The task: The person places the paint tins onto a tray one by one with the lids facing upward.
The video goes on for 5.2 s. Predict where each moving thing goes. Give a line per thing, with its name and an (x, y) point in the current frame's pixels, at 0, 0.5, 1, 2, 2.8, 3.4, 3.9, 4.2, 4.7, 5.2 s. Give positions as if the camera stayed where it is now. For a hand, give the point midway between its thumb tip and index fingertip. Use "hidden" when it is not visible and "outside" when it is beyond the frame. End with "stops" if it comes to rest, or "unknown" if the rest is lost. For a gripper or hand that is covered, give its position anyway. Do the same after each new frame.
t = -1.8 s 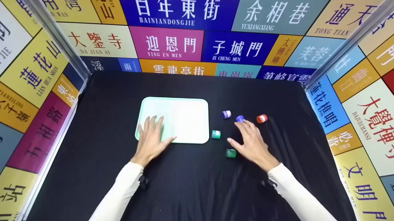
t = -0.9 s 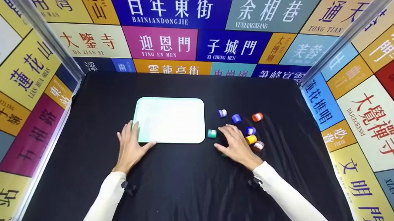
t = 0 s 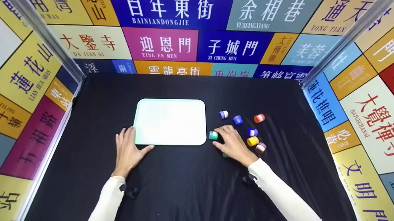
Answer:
light green paint tin: (213, 135) (213, 135) (209, 132) (189, 133) (176, 132) (164, 131) (159, 132) stops
right hand: (218, 133) (216, 133) (212, 131) (192, 132) (178, 131) (167, 130) (161, 131) (161, 131) (171, 127) (190, 124)

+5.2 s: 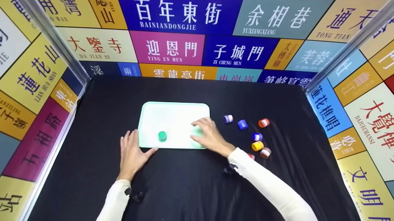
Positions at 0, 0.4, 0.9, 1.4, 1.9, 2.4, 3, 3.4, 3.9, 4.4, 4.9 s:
purple paint tin: (228, 119) (228, 119) (228, 119) (228, 119) (227, 117) (227, 117) (221, 120) (209, 125) (196, 130) (186, 134) (177, 136)
right hand: (195, 128) (211, 125) (228, 120) (234, 117) (231, 116) (229, 115) (223, 118) (211, 124) (199, 129) (190, 132) (180, 135)

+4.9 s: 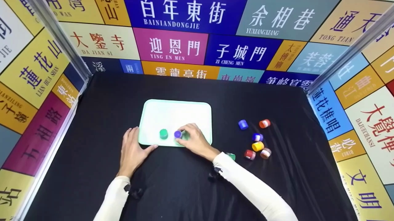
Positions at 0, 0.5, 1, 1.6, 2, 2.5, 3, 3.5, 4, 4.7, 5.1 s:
dark green paint tin: (231, 157) (231, 157) (231, 157) (231, 157) (231, 157) (231, 157) (230, 157) (230, 158) (230, 158) (226, 156) (221, 149)
right hand: (181, 133) (179, 134) (186, 133) (204, 138) (218, 142) (229, 151) (231, 154) (230, 155) (230, 155) (226, 153) (221, 146)

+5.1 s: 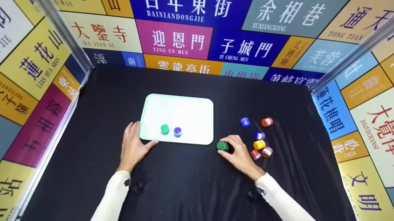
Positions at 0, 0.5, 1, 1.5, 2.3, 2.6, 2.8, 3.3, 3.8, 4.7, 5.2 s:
dark green paint tin: (222, 146) (209, 131) (197, 131) (191, 132) stops
right hand: (222, 143) (210, 129) (199, 129) (193, 130) (206, 127) (216, 126) (222, 125) (236, 122) (250, 120) (267, 119) (267, 120)

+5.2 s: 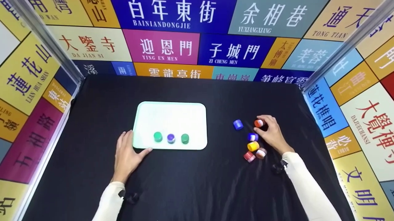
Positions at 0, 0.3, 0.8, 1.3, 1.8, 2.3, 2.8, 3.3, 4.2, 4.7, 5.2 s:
orange paint tin: (259, 123) (260, 123) (260, 123) (260, 123) (261, 123) (261, 123) (261, 122) (254, 119) (230, 119) (212, 122) (199, 122)
right hand: (260, 121) (262, 121) (263, 121) (263, 121) (264, 122) (265, 121) (264, 121) (257, 117) (233, 117) (214, 119) (202, 120)

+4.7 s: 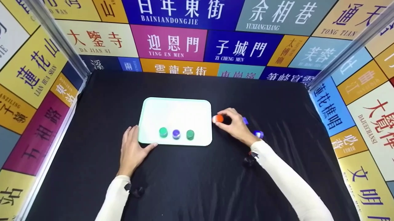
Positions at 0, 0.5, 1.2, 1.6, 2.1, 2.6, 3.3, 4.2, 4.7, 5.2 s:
orange paint tin: (218, 119) (205, 119) (183, 120) (175, 120) (171, 120) stops
right hand: (220, 116) (207, 116) (185, 118) (177, 118) (173, 118) (183, 115) (209, 113) (239, 114) (245, 115) (248, 116)

